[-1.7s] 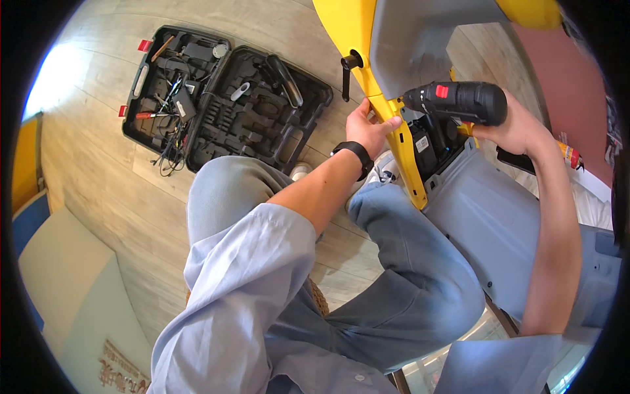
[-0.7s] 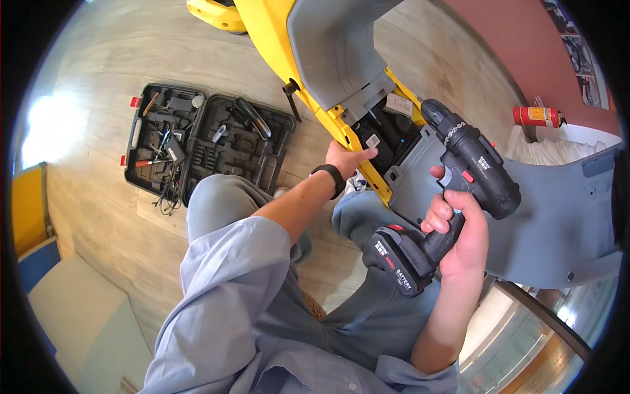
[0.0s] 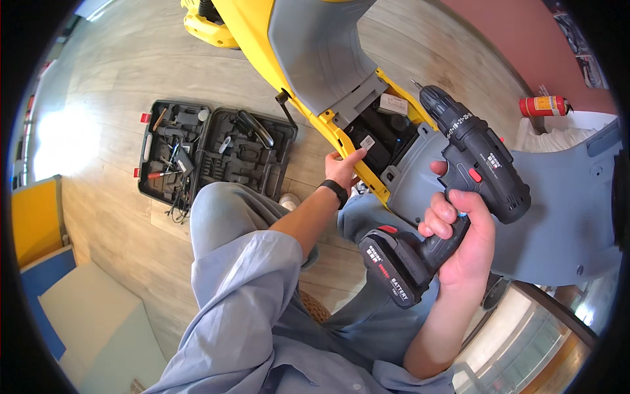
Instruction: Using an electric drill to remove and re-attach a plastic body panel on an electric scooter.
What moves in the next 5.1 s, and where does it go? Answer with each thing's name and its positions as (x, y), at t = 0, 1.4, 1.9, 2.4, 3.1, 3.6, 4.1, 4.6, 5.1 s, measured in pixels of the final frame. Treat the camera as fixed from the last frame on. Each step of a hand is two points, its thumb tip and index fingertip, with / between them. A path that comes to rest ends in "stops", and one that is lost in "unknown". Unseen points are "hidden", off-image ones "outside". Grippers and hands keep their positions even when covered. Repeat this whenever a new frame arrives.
black cordless drill: (467, 183) (452, 173) (437, 163) (429, 169) (441, 183) (440, 192) (448, 204) (479, 187) (433, 226)
left hand: (362, 150)/(349, 152) (330, 132)/(360, 127) (327, 128)/(354, 121) (318, 124)/(345, 116) (313, 120)/(327, 115) (312, 130)/(327, 126) (314, 131)/(327, 133) (362, 204)/(369, 225) (379, 253)/(394, 247)
right hand: (456, 190)/(437, 167) (466, 199)/(437, 175) (452, 189)/(422, 172) (448, 196)/(413, 176) (460, 211)/(426, 191) (445, 209)/(421, 192) (442, 218)/(422, 199) (490, 195)/(464, 167) (418, 240)/(420, 216)

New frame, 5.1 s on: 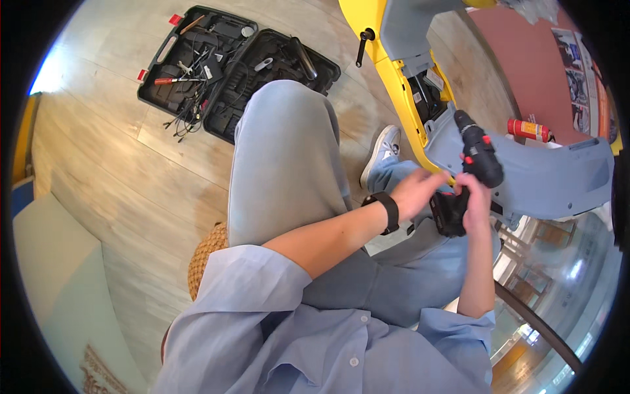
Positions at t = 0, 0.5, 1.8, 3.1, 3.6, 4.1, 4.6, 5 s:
black cordless drill: (474, 165) (434, 136) (362, 151) (350, 134) (347, 131) (353, 133) (329, 126) (308, 80)
left hand: (442, 174)/(439, 180) (441, 172)/(418, 141) (375, 147)/(377, 160) (360, 131)/(364, 143) (370, 131)/(364, 139) (380, 139)/(365, 141) (345, 124)/(342, 127) (302, 51)/(318, 60)
right hand: (464, 173)/(462, 158) (426, 171)/(429, 153) (389, 77)/(421, 52) (389, 68)/(413, 64) (391, 69)/(414, 65) (389, 61)/(395, 54) (454, 201)/(469, 200) (462, 202)/(473, 192)

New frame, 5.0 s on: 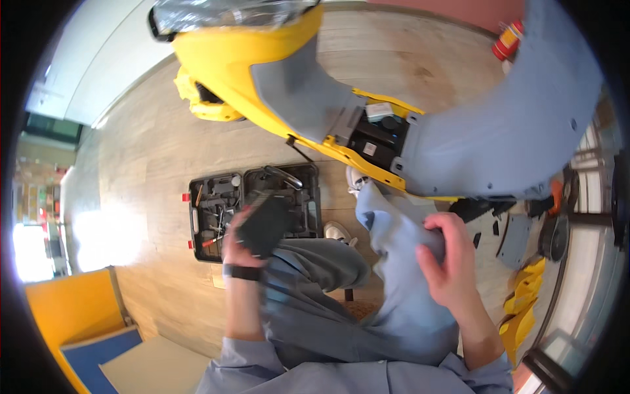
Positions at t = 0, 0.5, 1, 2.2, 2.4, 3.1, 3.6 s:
black cordless drill: (262, 225) (207, 222) hidden (278, 239) (276, 239) hidden hidden
left hand: (241, 211)/(259, 204) (226, 222)/(228, 226) (301, 236)/(303, 240) (273, 239)/(280, 245) (268, 228)/(271, 244) (442, 251)/(402, 258) (423, 190)/(401, 179)
right hand: (421, 252)/(432, 230) (354, 280)/(367, 258) (420, 265)/(431, 247) (459, 255)/(473, 242) (454, 276)/(479, 253) (504, 293)/(529, 278) (492, 284)/(518, 265)

